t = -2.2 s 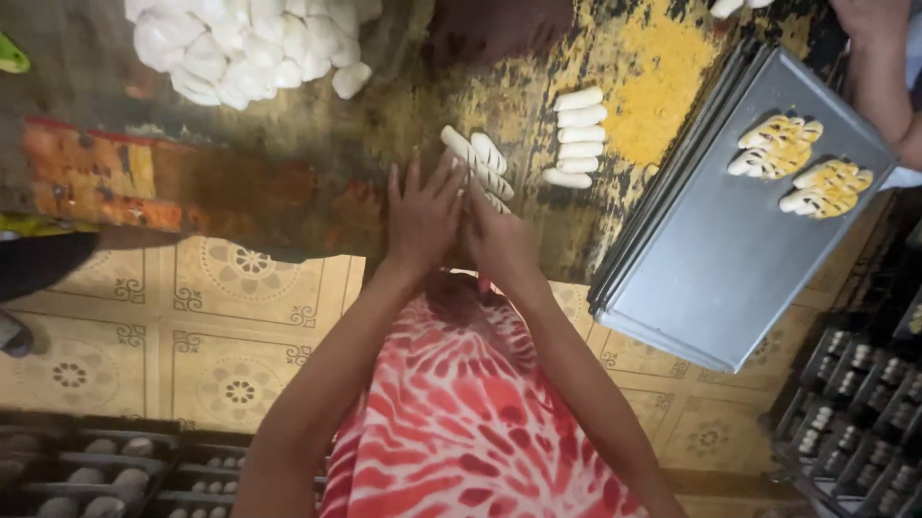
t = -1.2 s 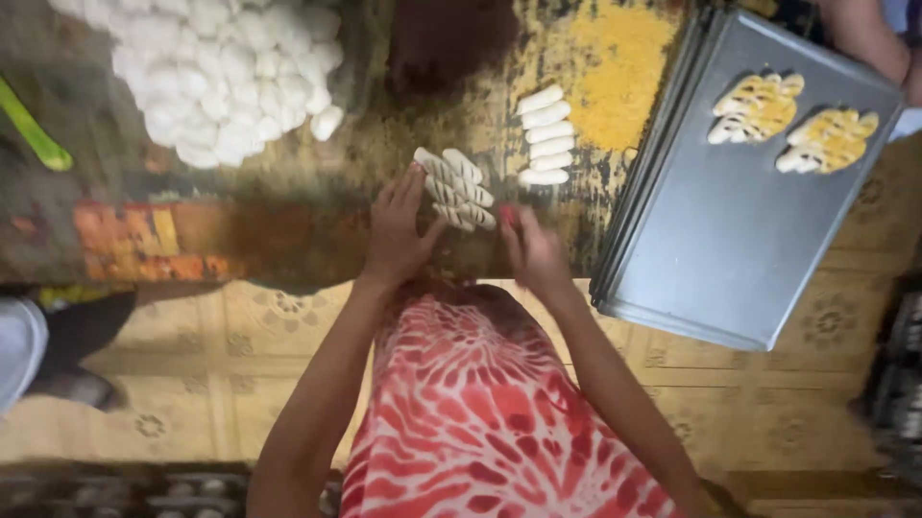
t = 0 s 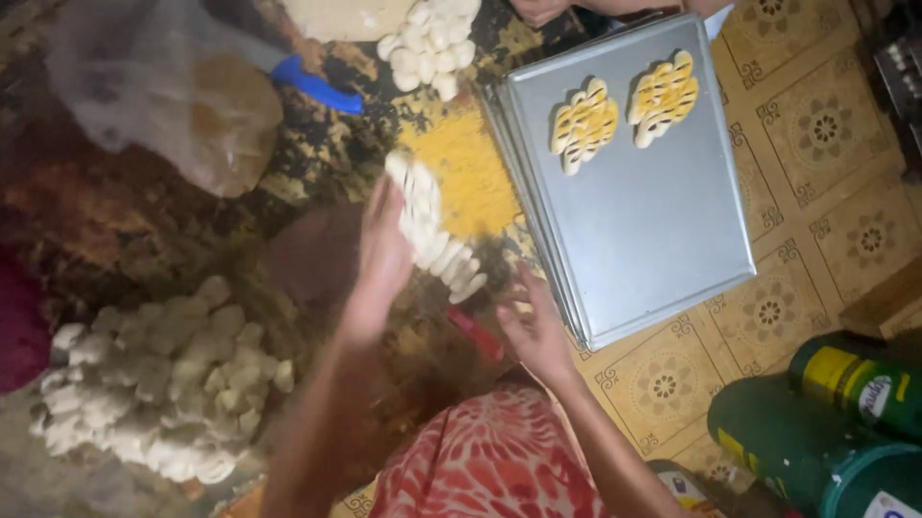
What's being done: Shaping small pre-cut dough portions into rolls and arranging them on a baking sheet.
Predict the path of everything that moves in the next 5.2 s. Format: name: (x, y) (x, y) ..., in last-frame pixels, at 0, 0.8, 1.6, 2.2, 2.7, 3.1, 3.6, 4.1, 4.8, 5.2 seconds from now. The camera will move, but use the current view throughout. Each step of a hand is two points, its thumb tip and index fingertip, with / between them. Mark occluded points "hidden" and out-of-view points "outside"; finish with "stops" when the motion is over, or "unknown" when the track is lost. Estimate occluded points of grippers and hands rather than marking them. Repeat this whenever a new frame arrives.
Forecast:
scored leaf-shaped dough: (415, 199) (424, 134) (614, 209) (620, 204) stops
bunch of small dough rolls: (451, 263) (451, 263) (451, 263) (462, 257) (383, 418) (394, 422) (389, 425) (379, 415) (383, 373) (368, 356)
left hand: (405, 189)/(407, 164) (435, 133)/(433, 104) (603, 208)/(590, 173) (472, 250)/(451, 230) (375, 432)/(364, 426) (349, 456)/(348, 456) (349, 378)/(328, 370) (362, 423)/(336, 410) (363, 380)/(349, 365) (367, 363)/(346, 354)
right hand: (499, 311)/(524, 261) (532, 312)/(533, 283) (646, 255)/(659, 226) (473, 286)/(479, 262) (414, 405)/(395, 379) (428, 389)/(419, 373) (396, 350)/(387, 344) (402, 405)/(400, 398) (430, 381)/(422, 363) (381, 369)/(383, 354)

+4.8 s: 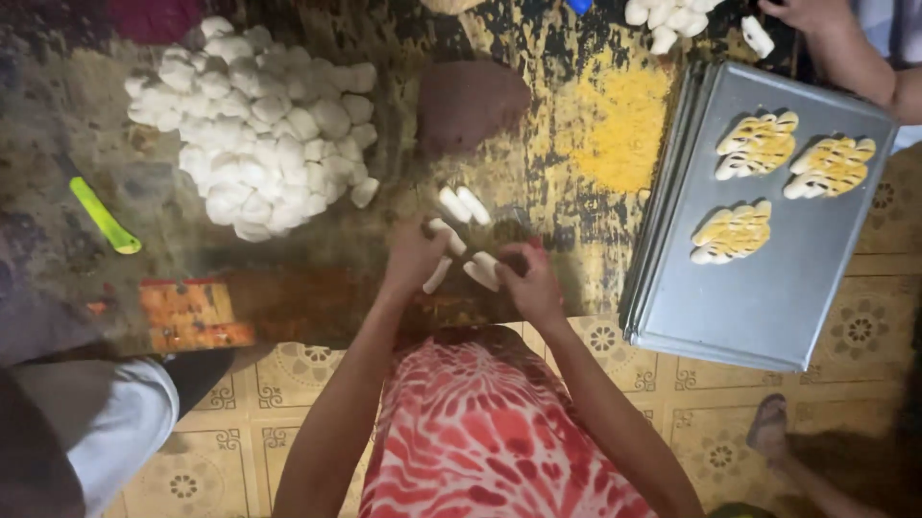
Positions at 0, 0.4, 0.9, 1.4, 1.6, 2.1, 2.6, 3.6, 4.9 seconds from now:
red-handled knife: (537, 248) (537, 248) (537, 248) (537, 248) (537, 248) (537, 248) (546, 254) (491, 303) (474, 287)
bunch of small dough rolls: (462, 237) (459, 215) (464, 221) (465, 222) (462, 227) (462, 218) (471, 228) (458, 222) (457, 212)
left hand: (445, 230)/(436, 213) (453, 221)/(437, 204) (457, 235)/(438, 220) (437, 283)/(418, 267) (452, 261)/(431, 250) (461, 242)/(443, 234) (490, 264)/(483, 221) (475, 246)/(477, 218) (463, 245)/(465, 219)
right hand: (499, 268)/(503, 249) (473, 226)/(478, 218) (484, 251)/(488, 242) (483, 279)/(486, 267) (481, 267)/(486, 257) (478, 253)/(480, 247) (532, 274)/(545, 261) (475, 297)/(473, 257) (461, 292)/(461, 250)

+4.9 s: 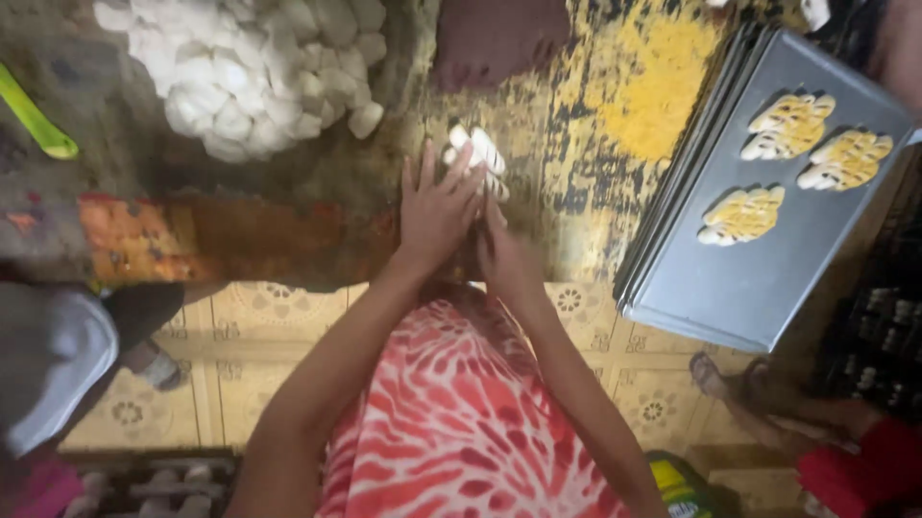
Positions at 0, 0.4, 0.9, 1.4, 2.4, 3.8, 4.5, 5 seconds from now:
red-handled knife: (484, 245) (477, 257) (479, 254) (476, 291) hidden (601, 242) stops
bunch of small dough rolls: (477, 160) (478, 171) (477, 164) (480, 174) (497, 188) (691, 101) (829, 241) (841, 247)
left hand: (479, 198)/(485, 169) (464, 185)/(469, 153) (461, 183)/(467, 149) (457, 183)/(462, 153) (461, 203)/(492, 131) (687, 140)/(727, 125) (849, 215)/(840, 202) (809, 253)/(829, 228)
right hand: (472, 249)/(477, 203) (463, 228)/(469, 189) (463, 220)/(470, 178) (459, 270)/(461, 228) (547, 234)/(588, 191) (644, 265)/(649, 254) (832, 278)/(839, 258) (798, 296)/(806, 282)

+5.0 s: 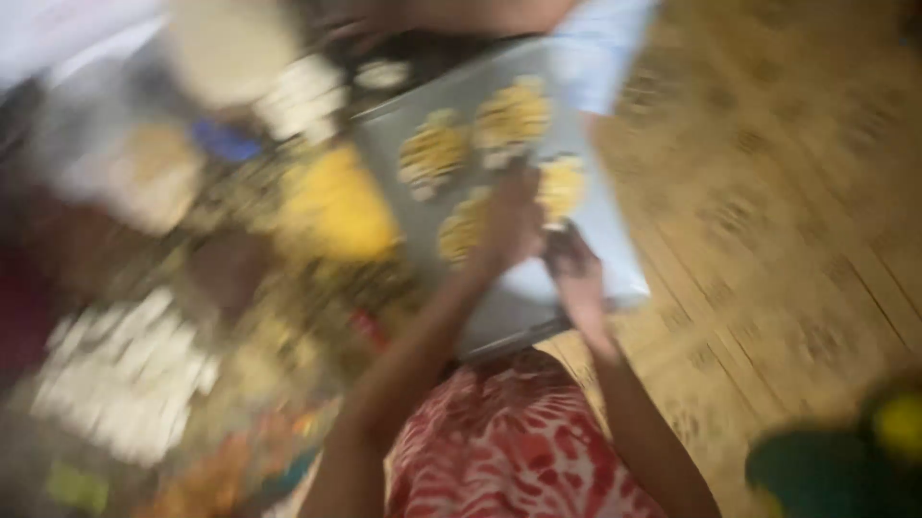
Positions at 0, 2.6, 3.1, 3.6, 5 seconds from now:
bunch of small dough rolls: (558, 190) hidden hidden hidden (532, 220)
small white dough roll: hidden (329, 351) (317, 374) (313, 373) (290, 382)
left hand: (539, 216)/(538, 183) (308, 362)/(314, 359) (317, 383)/(302, 372) (304, 383)/(297, 369) (218, 402)/(218, 397)
right hand: (553, 259)/(558, 239) (326, 354)/(330, 349) (307, 391)/(318, 384) (294, 398)/(308, 385) (273, 394)/(274, 389)

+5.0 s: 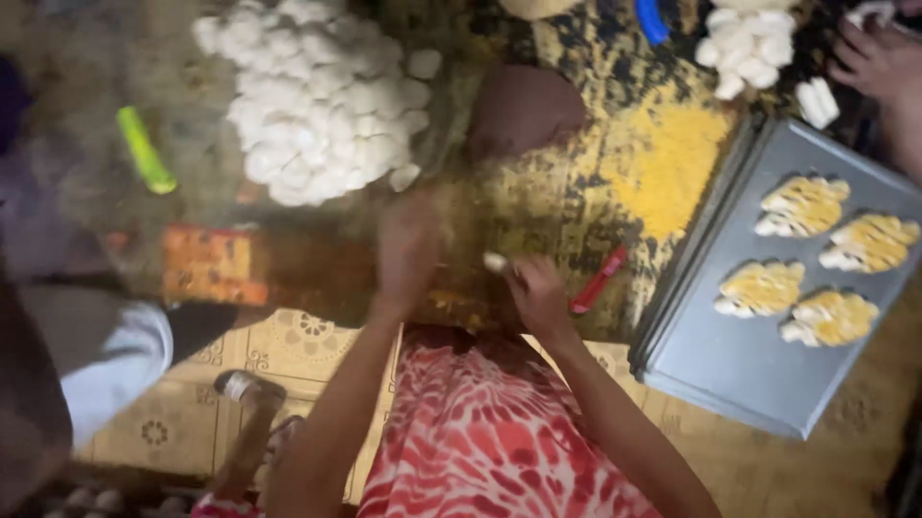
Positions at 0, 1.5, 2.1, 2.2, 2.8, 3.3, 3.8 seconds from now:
small white dough roll: (497, 263) (492, 218) stops
small white dough roll: (405, 177) (490, 266) (485, 286) (483, 279) (486, 270) (486, 287) (510, 212)
left hand: (432, 224)/(428, 218) (495, 275)/(490, 263) (486, 289)/(483, 272) (484, 280)/(478, 265) (486, 289)/(485, 273) (487, 291)/(488, 272) (460, 291)/(458, 265)
right hand: (502, 268)/(506, 265) (499, 300)/(490, 284) (487, 293)/(495, 280) (490, 289)/(493, 275) (498, 290)/(502, 277) (495, 294)/(495, 278) (514, 219)/(521, 216)

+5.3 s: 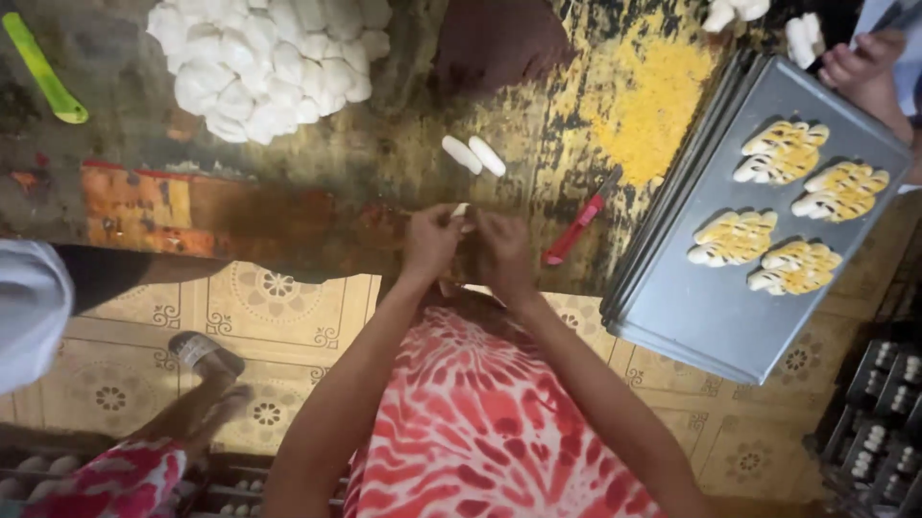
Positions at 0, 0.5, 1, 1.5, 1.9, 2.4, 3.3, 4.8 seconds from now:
small white dough roll: (460, 211) (454, 224) (462, 228) (464, 221) (467, 246) (457, 237) (468, 185) (468, 185)
small white dough piece: hidden hidden hidden hidden hidden hidden outside (463, 239)
left hand: (467, 223)/(467, 210) (460, 231)/(454, 205) (462, 240)/(462, 225) (470, 234)/(466, 215) (473, 242)/(470, 228) (455, 250)/(452, 222) outside (457, 247)/(467, 229)
right hand: (479, 233)/(474, 218) (464, 221)/(468, 216) (468, 244)/(467, 222) (475, 237)/(482, 225) (478, 247)/(479, 236) (472, 244)/(472, 237) (550, 63)/(570, 29) (463, 243)/(472, 237)

